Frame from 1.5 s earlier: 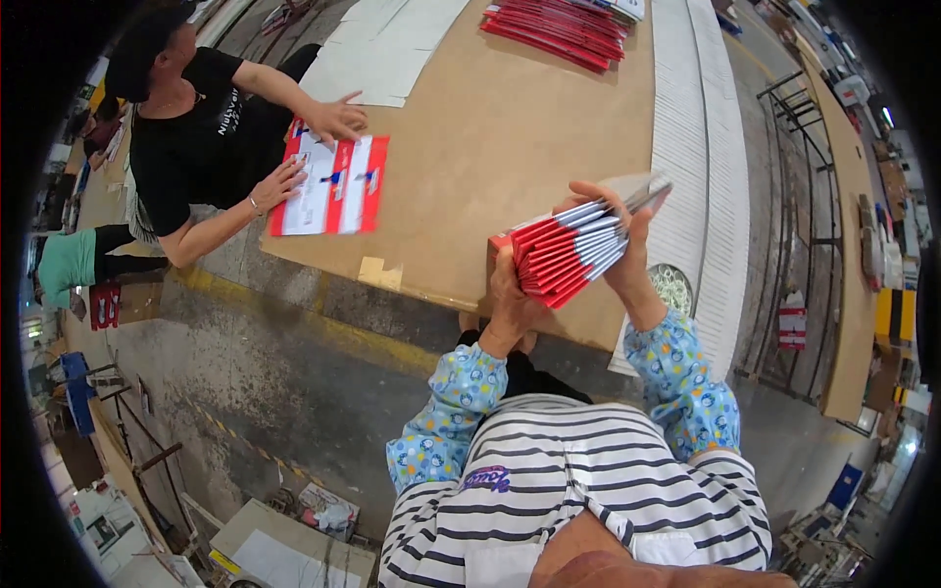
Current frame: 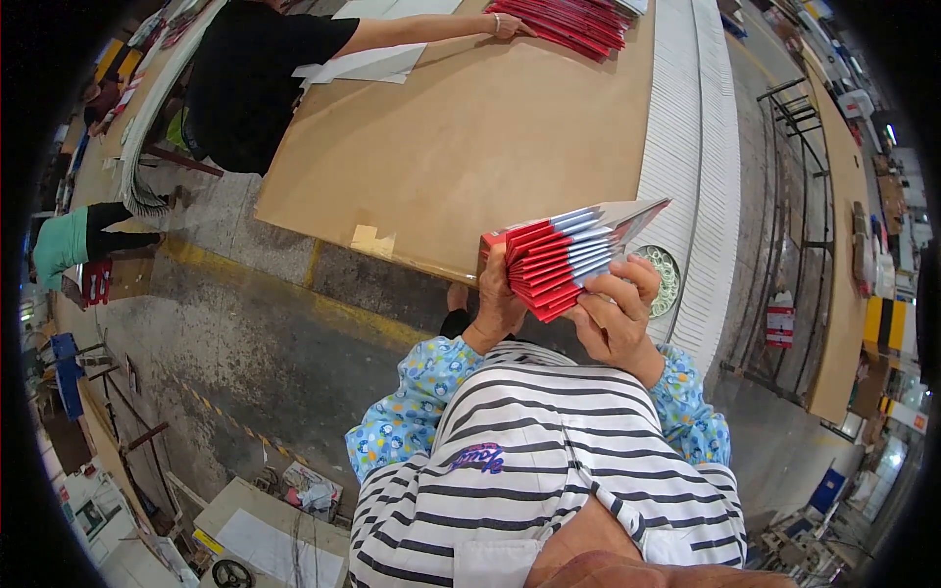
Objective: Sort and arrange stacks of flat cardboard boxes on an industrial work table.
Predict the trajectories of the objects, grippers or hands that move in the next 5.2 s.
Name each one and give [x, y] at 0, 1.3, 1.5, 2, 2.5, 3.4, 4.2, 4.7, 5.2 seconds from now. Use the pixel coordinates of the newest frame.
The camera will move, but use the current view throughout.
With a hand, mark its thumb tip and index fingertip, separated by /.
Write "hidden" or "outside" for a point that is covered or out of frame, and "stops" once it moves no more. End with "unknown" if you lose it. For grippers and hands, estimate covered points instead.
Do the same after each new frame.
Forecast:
thick stack of red and white flat boxes: [562, 260] [561, 267] [562, 266] [564, 269] [573, 285] [565, 280] [558, 277] [538, 275] [505, 280]
small bunch of red and white flat boxes: hidden hidden hidden hidden [563, 240] [558, 213] [570, 177] [758, 154] [753, 174]
left hand: [547, 278]/[523, 242] [551, 274]/[530, 247] [554, 275]/[532, 245] [560, 284]/[537, 243] [561, 287]/[541, 233] [548, 277]/[544, 234] [533, 283]/[523, 246] [507, 270]/[504, 254] [453, 271]/[455, 266]
right hand: [575, 313]/[584, 299] [575, 300]/[583, 279] [576, 293]/[583, 270] [577, 287]/[590, 270] [589, 247]/[582, 234] [611, 231]/[607, 222] [631, 192]/[626, 184] [787, 128]/[783, 124] [671, 181]/[673, 179]

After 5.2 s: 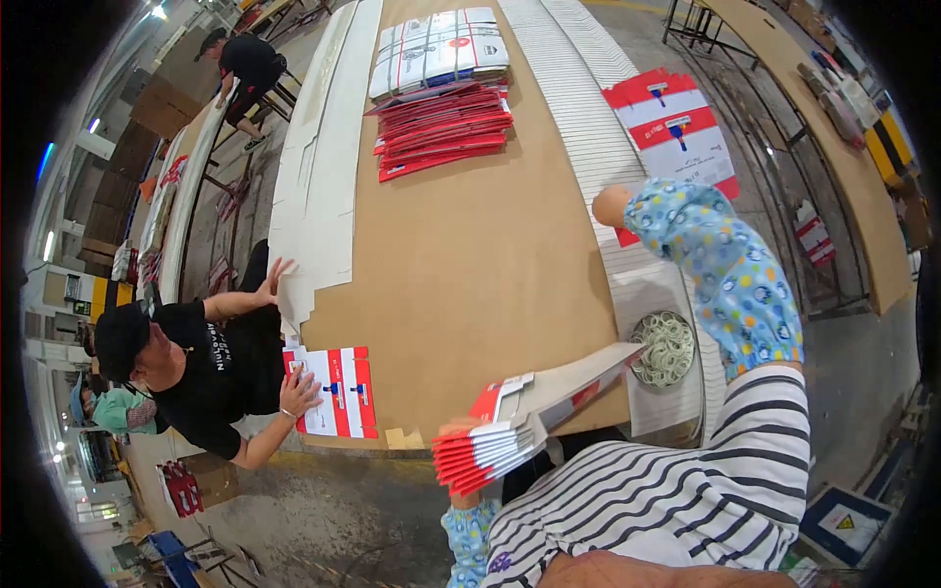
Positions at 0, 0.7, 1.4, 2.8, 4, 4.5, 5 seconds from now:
thick stack of red and white flat boxes: [515, 419] [492, 446] [530, 376] [538, 341] [556, 388] [557, 393] [552, 371]
small bunch of red and white flat boxes: [672, 140] [605, 212] stops
left hand: [472, 436]/[473, 429] [448, 478]/[435, 465] [537, 417]/[488, 385] [454, 379]/[446, 371] [486, 409]/[457, 391] [488, 415]/[460, 397] [484, 394]/[452, 376]
right hand: [616, 206]/[617, 203] [556, 249]/[541, 223] [543, 393]/[511, 336] [479, 394]/[459, 356] [558, 469]/[535, 446] [553, 477]/[535, 448] [565, 460]/[541, 438]

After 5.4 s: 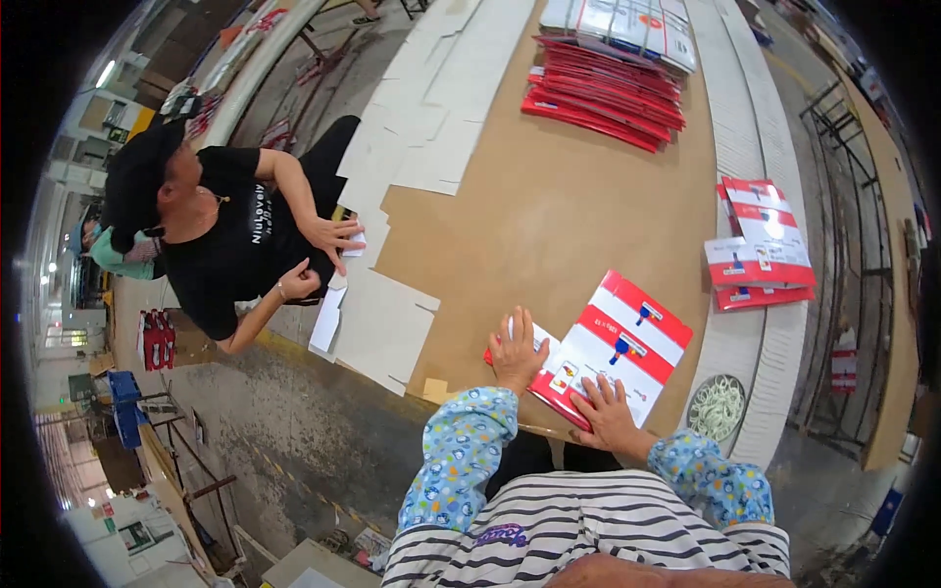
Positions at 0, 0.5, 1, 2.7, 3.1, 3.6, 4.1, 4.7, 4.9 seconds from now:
thick stack of red and white flat boxes: [610, 353] [617, 349] [616, 344] [582, 326] [589, 314] [578, 339] [631, 336] [586, 326] [577, 320]
left hand: [544, 341]/[525, 312] [553, 337]/[534, 309] [552, 333]/[533, 304] [473, 324]/[466, 310] [520, 309]/[494, 282] [564, 375]/[522, 319] [634, 376]/[600, 331] [570, 347]/[542, 306] [551, 343]/[534, 306]
right hand: [577, 431]/[574, 396] [572, 421]/[563, 387] [593, 427]/[585, 397] [567, 405]/[557, 375] [568, 407]/[566, 368] [571, 366]/[584, 302] [633, 345]/[634, 318] [574, 338]/[587, 306] [557, 334]/[574, 301]

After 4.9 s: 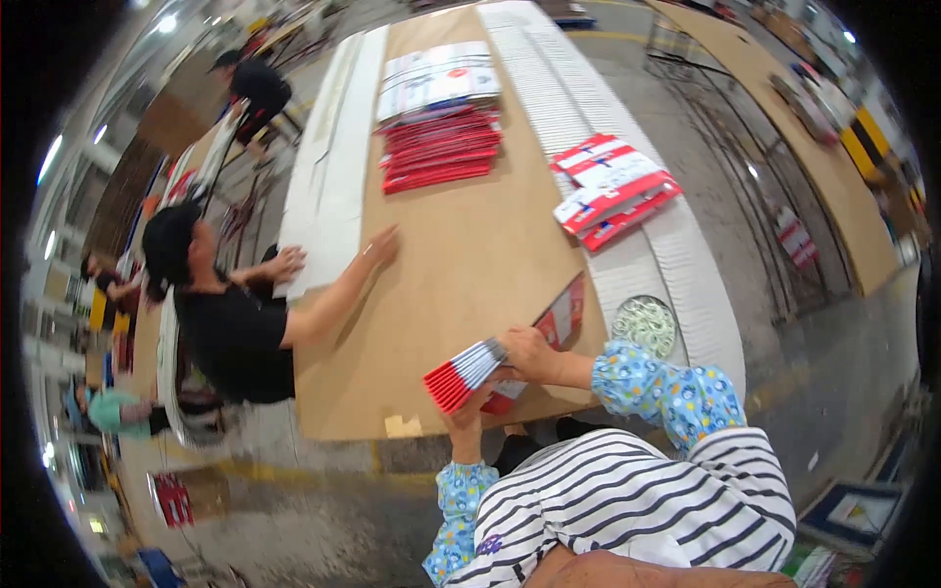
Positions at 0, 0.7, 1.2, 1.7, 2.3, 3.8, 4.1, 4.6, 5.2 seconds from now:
thick stack of red and white flat boxes: [500, 360] [501, 344] [483, 352] [469, 360] [514, 371] [525, 366] [529, 371] [542, 366] [560, 365]
pale rubber band: hidden hidden hidden hidden [662, 336] [519, 307] [516, 313] [494, 329] [500, 336]
left hand: [488, 388]/[461, 366] [469, 358]/[452, 344] [440, 371]/[430, 363] [434, 384]/[416, 369] [495, 388]/[471, 373] [519, 381]/[481, 360] [533, 378]/[500, 357] [549, 363]/[517, 344] [556, 364]/[522, 343]
right hand: [489, 379]/[488, 346] [488, 354]/[485, 324] [489, 352]/[492, 330] [622, 317]/[630, 313] [667, 335]/[668, 335] [513, 298]/[516, 302] [514, 305]/[516, 307] [498, 326]/[497, 328] [503, 334]/[506, 334]

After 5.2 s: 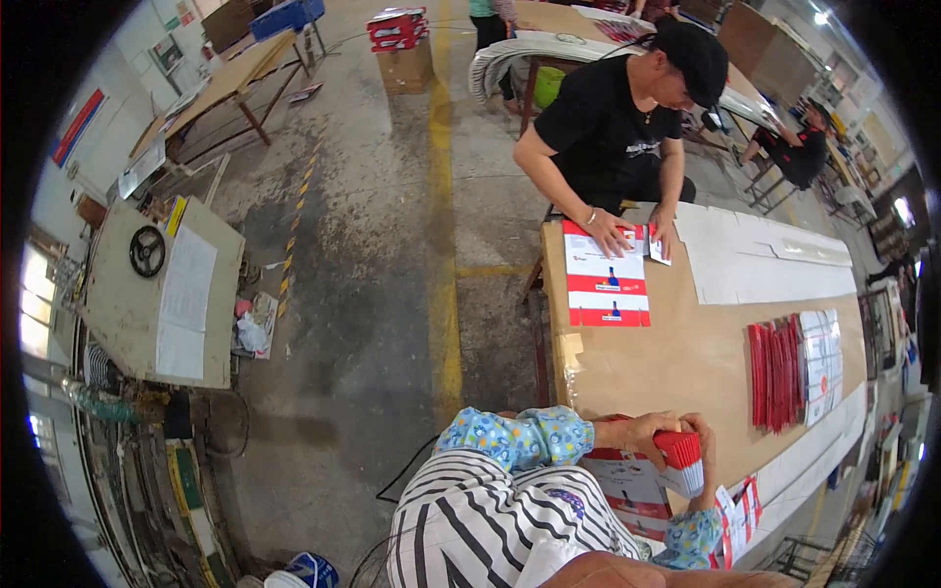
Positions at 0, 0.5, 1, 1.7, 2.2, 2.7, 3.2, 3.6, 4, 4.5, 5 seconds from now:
thick stack of red and white flat boxes: [654, 473] [696, 427] [740, 436] [747, 493] [773, 520] outside outside outside outside outside outside
pale rubber band: [682, 420] [699, 399] [711, 464] [704, 420] [785, 418] [800, 432] outside outside outside outside outside
left hand: [662, 472]/[682, 443] [664, 449]/[689, 422] [676, 434]/[696, 413] [655, 402]/[675, 383] [669, 406]/[684, 389] [694, 431]/[691, 431] [633, 548]/[645, 543] outside outside outside outside
right hand: [685, 424]/[682, 426] [699, 401]/[701, 404] [685, 487]/[696, 480] [689, 421]/[695, 414] [756, 426]/[763, 429] outside/[663, 570] outside outside outside outside outside

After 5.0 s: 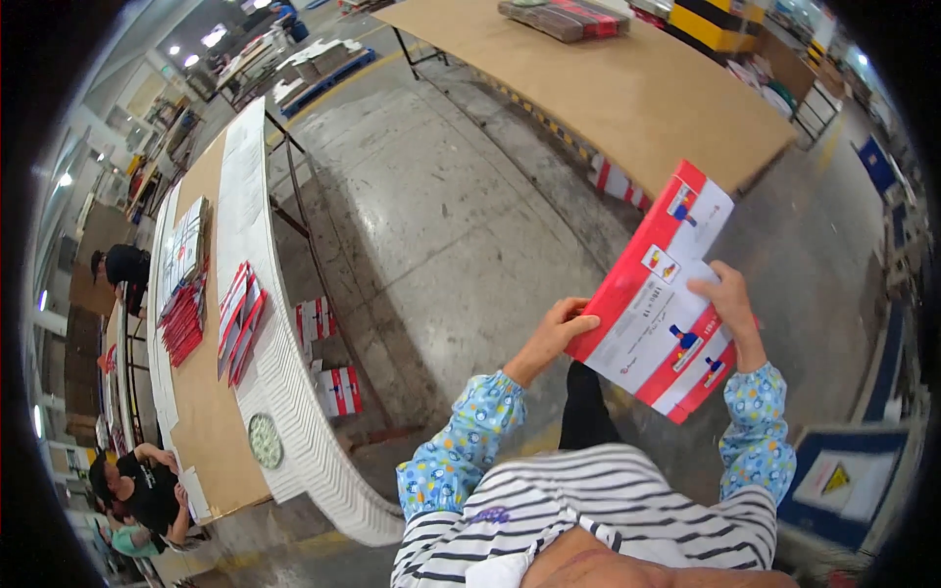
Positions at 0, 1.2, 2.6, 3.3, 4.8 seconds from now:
thick stack of red and white flat boxes: [669, 306] [676, 191] [692, 239] stops
left hand: [596, 323]/[593, 306] [615, 214]/[605, 217] [531, 548]/[516, 549] outside [314, 548]/[307, 538]
right hand: [692, 286]/[698, 281] [616, 214]/[615, 197] [544, 373]/[538, 364] [463, 582]/[465, 577] [348, 343]/[306, 331]

